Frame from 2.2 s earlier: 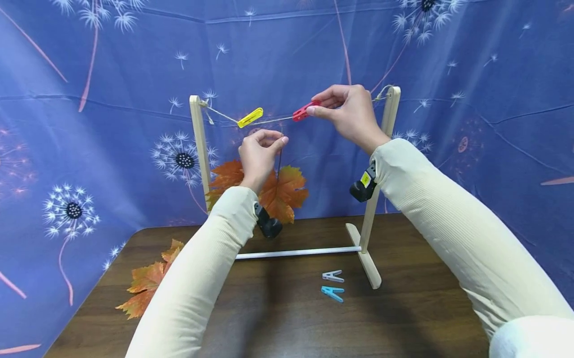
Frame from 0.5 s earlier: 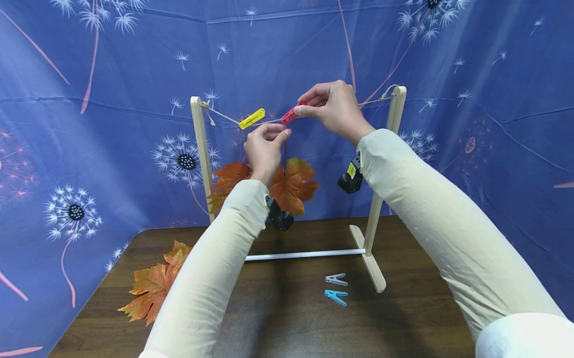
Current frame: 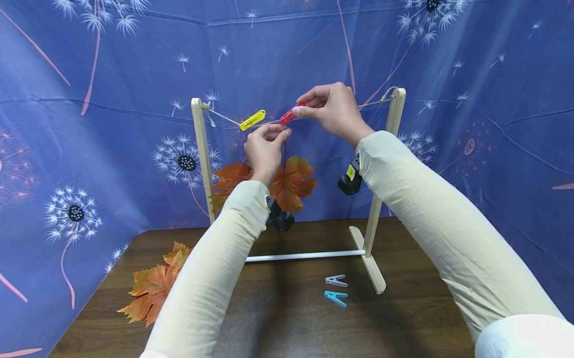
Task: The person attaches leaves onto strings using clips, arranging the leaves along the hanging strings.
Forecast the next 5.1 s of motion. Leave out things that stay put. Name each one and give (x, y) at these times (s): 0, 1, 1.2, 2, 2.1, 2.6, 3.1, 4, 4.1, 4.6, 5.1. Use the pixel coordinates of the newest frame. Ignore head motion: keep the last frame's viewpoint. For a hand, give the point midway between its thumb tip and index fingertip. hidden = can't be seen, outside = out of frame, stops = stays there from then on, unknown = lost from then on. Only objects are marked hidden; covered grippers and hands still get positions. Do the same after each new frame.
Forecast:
orange maple leaf: (291, 182) (286, 183) (288, 184) (291, 187) (291, 187) (289, 186) (286, 186) (278, 190) stops
left hand: (293, 127) (290, 127) (291, 127) (291, 130) (291, 129) (291, 129) (291, 131) (289, 142) (288, 144) (274, 163) (257, 194)
right hand: (301, 104) (306, 101) (303, 104) (301, 108) (302, 108) (301, 109) (302, 111) (313, 116) (313, 119) (321, 150) (329, 191)

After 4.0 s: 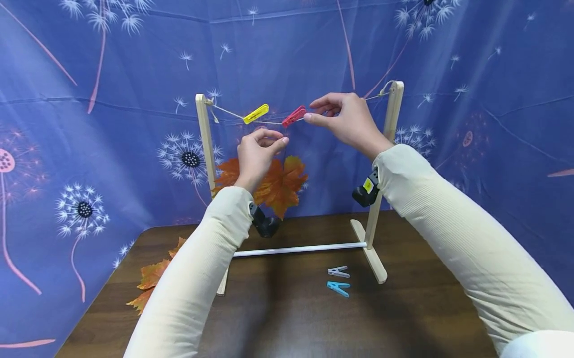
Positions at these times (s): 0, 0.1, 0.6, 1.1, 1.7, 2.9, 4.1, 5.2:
left hand: (290, 136) (289, 138) (277, 157) (261, 186) (235, 222) (200, 283) (199, 306) (201, 297)
right hand: (314, 110) (314, 113) (322, 143) (330, 183) (339, 219) (350, 275) (350, 293) (350, 293)

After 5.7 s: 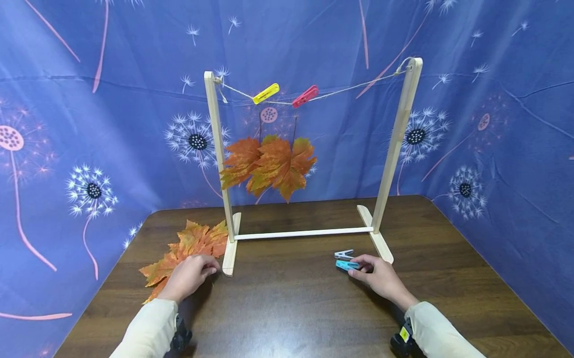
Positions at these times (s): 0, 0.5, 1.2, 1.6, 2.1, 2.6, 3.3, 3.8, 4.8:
blue clothespin: (346, 266) (344, 258) (345, 240) (345, 230) (346, 218) (347, 212) (349, 197) (352, 177) (359, 139)
orange maple leaf: (165, 270) (174, 279) (205, 277) (220, 274) (235, 267) (252, 257) (278, 240) (297, 223) (316, 189)
left hand: (220, 273) (225, 262) (240, 248) (252, 243) (265, 233) (279, 221) (301, 199) (317, 182) (333, 142)
right hand: (356, 271) (354, 264) (357, 243) (356, 230) (358, 216) (357, 208) (359, 194) (362, 174) (370, 134)

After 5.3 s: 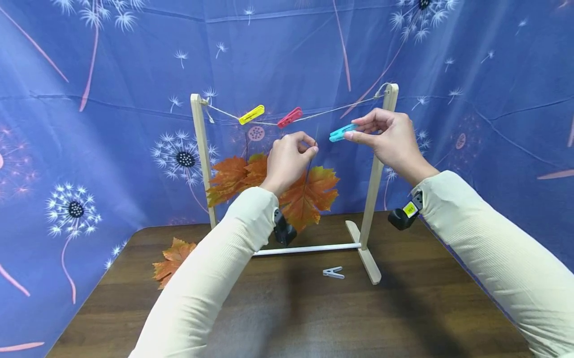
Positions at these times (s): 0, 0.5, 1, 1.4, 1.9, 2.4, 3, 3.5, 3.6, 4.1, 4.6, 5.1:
blue clothespin: (342, 133) (339, 110) (328, 105) (324, 108) (324, 110) stops
orange maple leaf: (307, 195) (312, 186) (313, 181) (318, 179) (318, 180) (318, 179) (317, 179) (313, 181) (312, 181) (308, 180) stops
left hand: (323, 147) (326, 139) (322, 135) (326, 133) (325, 134) (325, 134) (324, 136) (322, 138) (320, 138) (319, 141) (312, 148) (293, 168)
right hand: (355, 128) (351, 103) (341, 97) (337, 100) (338, 100) (338, 101) (338, 104) (342, 102) (343, 102) (339, 113) (330, 134) (331, 157)

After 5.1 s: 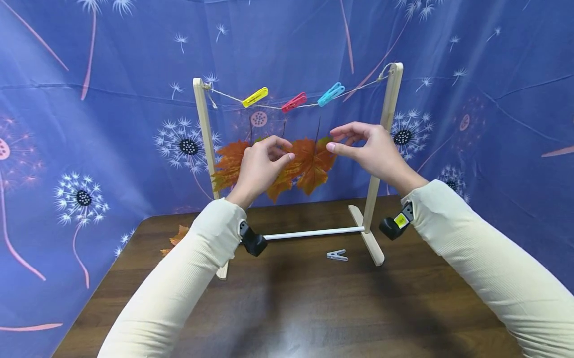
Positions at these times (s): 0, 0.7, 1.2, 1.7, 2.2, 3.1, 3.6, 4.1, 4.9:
orange maple leaf: (178, 238) (178, 238) (178, 238) (178, 238) (178, 238) (178, 238) (178, 238) (201, 241) (200, 239)
left hand: (298, 151) (254, 185) (230, 206) (218, 222) (212, 241) (207, 269) (207, 277) stops
right hand: (336, 138) (343, 176) (348, 197) (350, 210) (352, 222) (351, 243) (350, 251) (347, 255) (342, 259)

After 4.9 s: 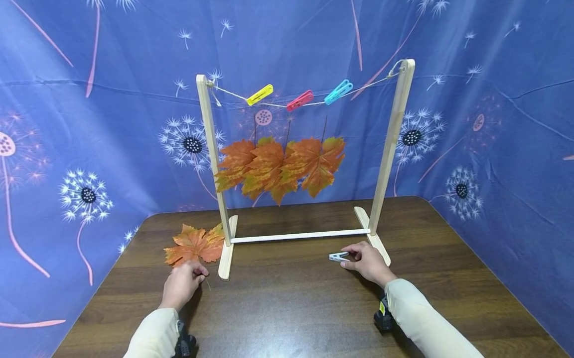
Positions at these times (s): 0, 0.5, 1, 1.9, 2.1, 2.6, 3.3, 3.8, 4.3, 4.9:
pale grey clothespin: (339, 257) (339, 257) (339, 256) (341, 239) (340, 235) (337, 223) (339, 203) (346, 191) (357, 170) (369, 142)
orange maple leaf: (196, 247) (191, 250) (187, 255) (197, 280) (204, 281) (231, 269) (264, 248) (282, 236) (299, 222) (318, 200)
left hand: (207, 280) (207, 281) (214, 269) (227, 252) (232, 245) (251, 228) (277, 207) (294, 197) (311, 183) (335, 162)
right hand: (347, 262) (348, 263) (348, 261) (352, 242) (351, 235) (348, 222) (349, 202) (356, 187) (366, 166) (380, 138)

